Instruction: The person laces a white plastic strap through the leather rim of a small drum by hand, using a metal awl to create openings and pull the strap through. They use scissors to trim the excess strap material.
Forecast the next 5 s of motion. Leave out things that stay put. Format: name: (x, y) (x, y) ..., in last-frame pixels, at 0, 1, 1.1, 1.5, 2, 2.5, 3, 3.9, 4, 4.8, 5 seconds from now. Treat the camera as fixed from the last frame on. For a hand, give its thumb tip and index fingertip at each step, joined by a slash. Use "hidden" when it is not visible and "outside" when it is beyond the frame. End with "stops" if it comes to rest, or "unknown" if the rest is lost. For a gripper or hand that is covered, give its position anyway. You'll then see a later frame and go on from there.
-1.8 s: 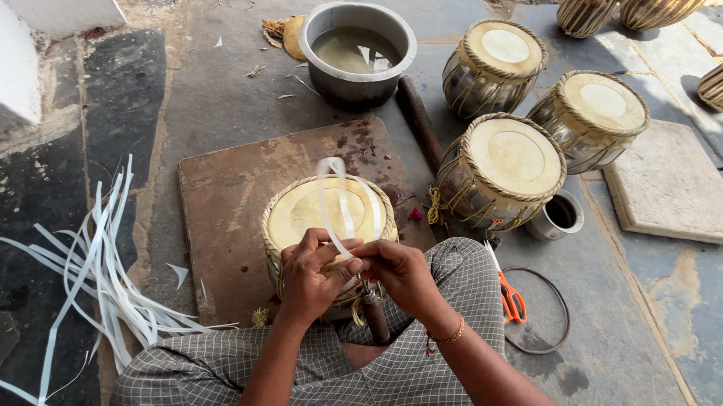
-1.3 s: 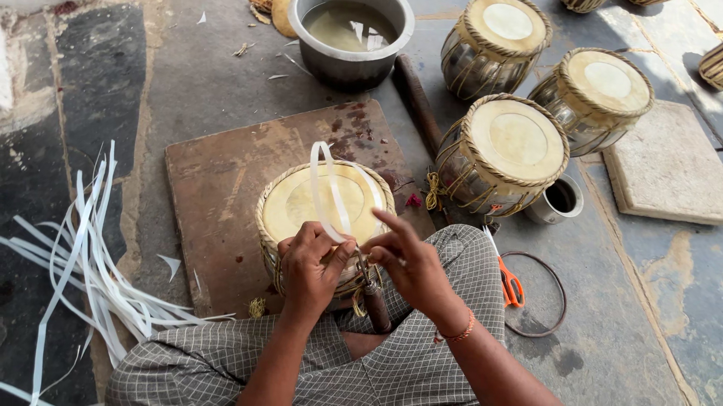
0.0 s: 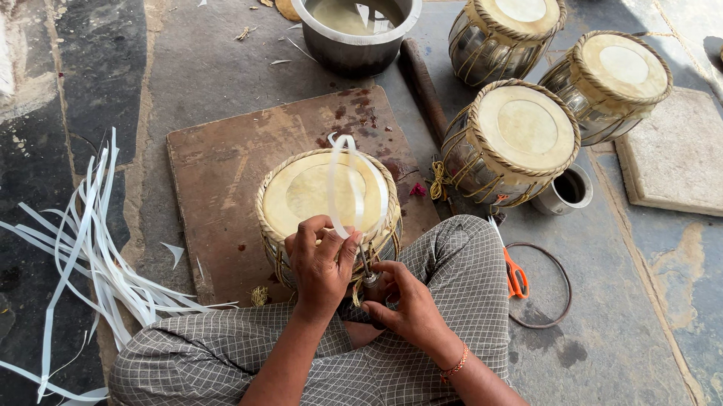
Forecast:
small metal drum with leather head: (328, 212) (325, 206) (327, 209) (319, 206) (316, 207) (317, 199) (316, 202) (316, 203) (314, 202) (319, 202) (321, 202)
white plastic lacing strap: (336, 209) (334, 185) (343, 190) (367, 240) (362, 223) (359, 219) (378, 222) (374, 227) (371, 226) (367, 235) (370, 237)
metal awl with wooden handle: (372, 284) (441, 376) (441, 376) (441, 376) (441, 376) (441, 376) (441, 376) (388, 247) (387, 247) (401, 240) (398, 254)
left hand: (361, 237)/(352, 231) (342, 220)/(347, 207) (344, 224)/(349, 210) (336, 214)/(341, 206) (343, 221)/(333, 204) (348, 217)/(342, 201) (335, 207)/(332, 198) (344, 210)/(324, 194) (344, 210)/(324, 195) (351, 220)/(333, 204) (355, 225)/(337, 209)
right hand: (365, 309)/(374, 269) (405, 351)/(398, 333) (389, 276)/(386, 263) (444, 329)/(456, 323) (375, 242)/(384, 224) (365, 235)/(379, 221) (405, 296)/(409, 270) (391, 270)/(391, 232) (388, 271)/(390, 229) (403, 269)/(396, 227) (406, 274)/(398, 244)

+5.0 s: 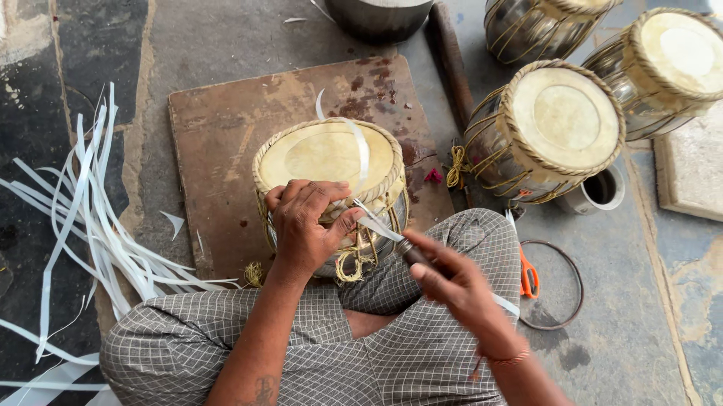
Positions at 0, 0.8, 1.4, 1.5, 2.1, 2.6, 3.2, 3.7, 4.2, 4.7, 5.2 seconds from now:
small metal drum with leather head: (330, 186) (341, 195) (338, 199) (337, 201) (342, 197) (325, 199) (344, 198) (335, 206) (334, 202) stops
white plastic lacing strap: (380, 228) (391, 246) (398, 254) (393, 251) (434, 263) (359, 115) (353, 112) (349, 226) (326, 227) (318, 230) (328, 227)
metal awl with wooden handle: (409, 250) (407, 272) (390, 298) (391, 298) (391, 298) (391, 298) (391, 298) (391, 298) (391, 298) (391, 298) (379, 285)
left hand: (364, 214)/(347, 194) (371, 232)/(354, 215) (368, 219)/(363, 217) (365, 222)/(361, 219) (374, 227)/(373, 217) (390, 196)/(379, 169) (394, 219)/(387, 193) (371, 262)/(374, 234) (377, 259)/(372, 240) (359, 240)/(354, 232) (357, 239)/(351, 234)
right hand: (414, 270)/(408, 235) (396, 284)/(397, 250) (388, 289)/(388, 258) (406, 262)/(405, 232) (479, 340)/(461, 316) (354, 168)/(356, 149) (369, 172)/(368, 157) (393, 261)/(393, 252) (379, 255)/(380, 238) (390, 271)/(400, 254) (379, 299)/(387, 276)

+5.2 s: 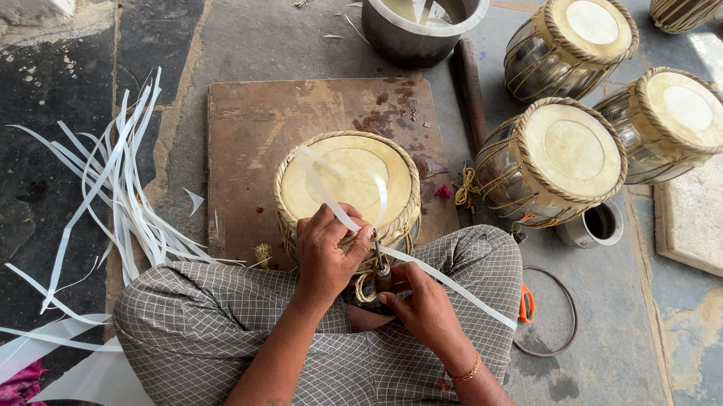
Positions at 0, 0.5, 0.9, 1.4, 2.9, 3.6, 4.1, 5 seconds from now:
small metal drum with leather head: (348, 195) (353, 194) (345, 184) (362, 190) (359, 188) (361, 185) (358, 184) (366, 203)
white plastic lacing strap: (343, 217) (362, 211) (375, 188) (403, 184) (401, 247) (398, 246) (419, 244) (437, 280)
metal awl with wooden handle: (384, 277) (386, 279) (411, 318) (420, 379) (420, 379) (420, 379) (420, 379) (457, 151)
left hand: (370, 231)/(364, 226) (385, 228)/(379, 214) (365, 161)/(361, 153) (385, 218)/(390, 200) (384, 236)/(389, 212) (385, 241)/(385, 236) (378, 232)/(376, 211) (384, 285)/(371, 272)
right hand: (380, 297)/(390, 276) (374, 294)/(388, 265) (401, 337)/(409, 300) (389, 233)/(398, 229) (407, 263)/(409, 253) (402, 256)/(406, 258) (429, 354)/(430, 322) (537, 123)/(501, 107)

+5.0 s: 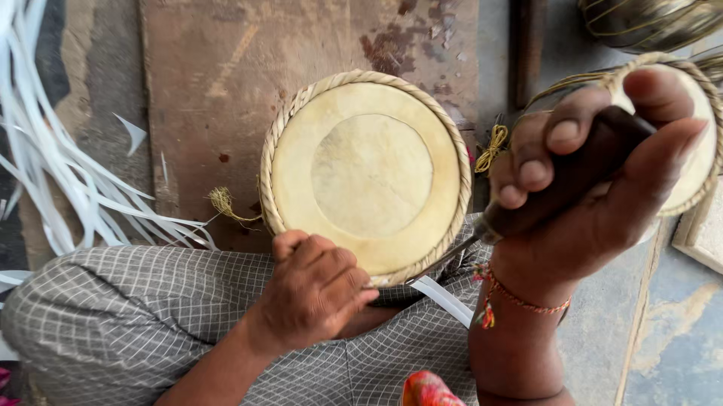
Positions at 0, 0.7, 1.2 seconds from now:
metal awl with wooden handle: (542, 189) (397, 187) (374, 180)
left hand: (377, 296)/(363, 281) (371, 311)/(368, 311) (381, 303)/(363, 302)
right hand: (705, 165)/(642, 114) (540, 208)/(536, 236) (481, 182)/(488, 234)

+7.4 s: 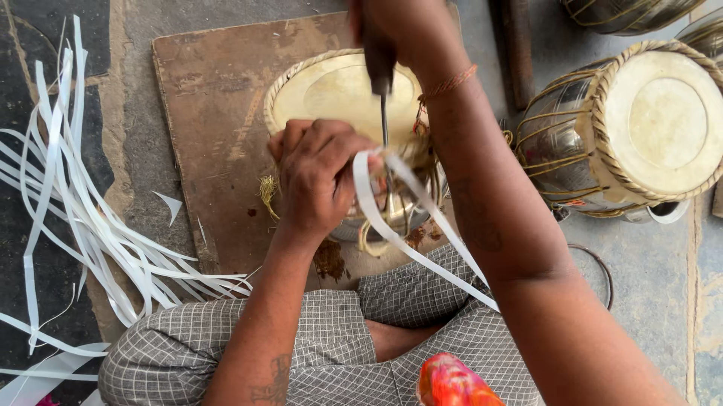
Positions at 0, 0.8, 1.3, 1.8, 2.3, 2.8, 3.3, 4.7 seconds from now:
small metal drum with leather head: (352, 141) (376, 169) (385, 221) stops
white plastic lacing strap: (390, 231) (436, 240) (469, 280) (395, 311) (387, 332) (355, 357) (317, 367) (358, 364)
metal awl with wooden handle: (381, 73) (429, 288) stops
left hand: (384, 148)/(372, 141) (400, 220)/(397, 204) (389, 296)/(390, 284) (394, 328)/(387, 327) (389, 325)/(395, 317) (362, 402)/(381, 374) (302, 378)/(337, 367) (358, 300)/(355, 294)
right hand: outside/(331, 10) (464, 117)/(461, 117) (395, 311)/(403, 310) (392, 366)/(398, 351) (383, 404)/(379, 385) (412, 405)/(406, 394) (484, 364)/(479, 367) outside/(354, 405)

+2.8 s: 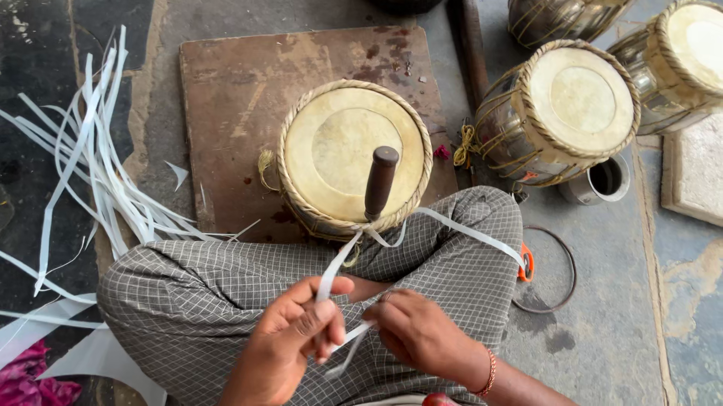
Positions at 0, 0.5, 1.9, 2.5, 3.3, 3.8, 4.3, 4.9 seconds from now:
white plastic lacing strap: (328, 284) (294, 299) (332, 304) (339, 303) (373, 290) (369, 293) (365, 278) (377, 200)
metal awl with wooden handle: (380, 186) (380, 186) (380, 186) (380, 186) (384, 150) (402, 326) (413, 311) (413, 311)
left hand: (328, 303)/(349, 293) (279, 300)/(311, 297) (336, 257)/(334, 253) (348, 253)/(345, 248) (359, 237)/(353, 216) (368, 232)/(360, 206) (363, 228)/(362, 204) (359, 229)/(364, 213)
right hand: (378, 336)/(373, 323) (446, 304)/(443, 312) (333, 351)/(325, 327) (338, 347)/(338, 321) (406, 126)/(372, 102) (399, 337)/(397, 313) (403, 162)/(400, 172) (377, 231)/(392, 215)

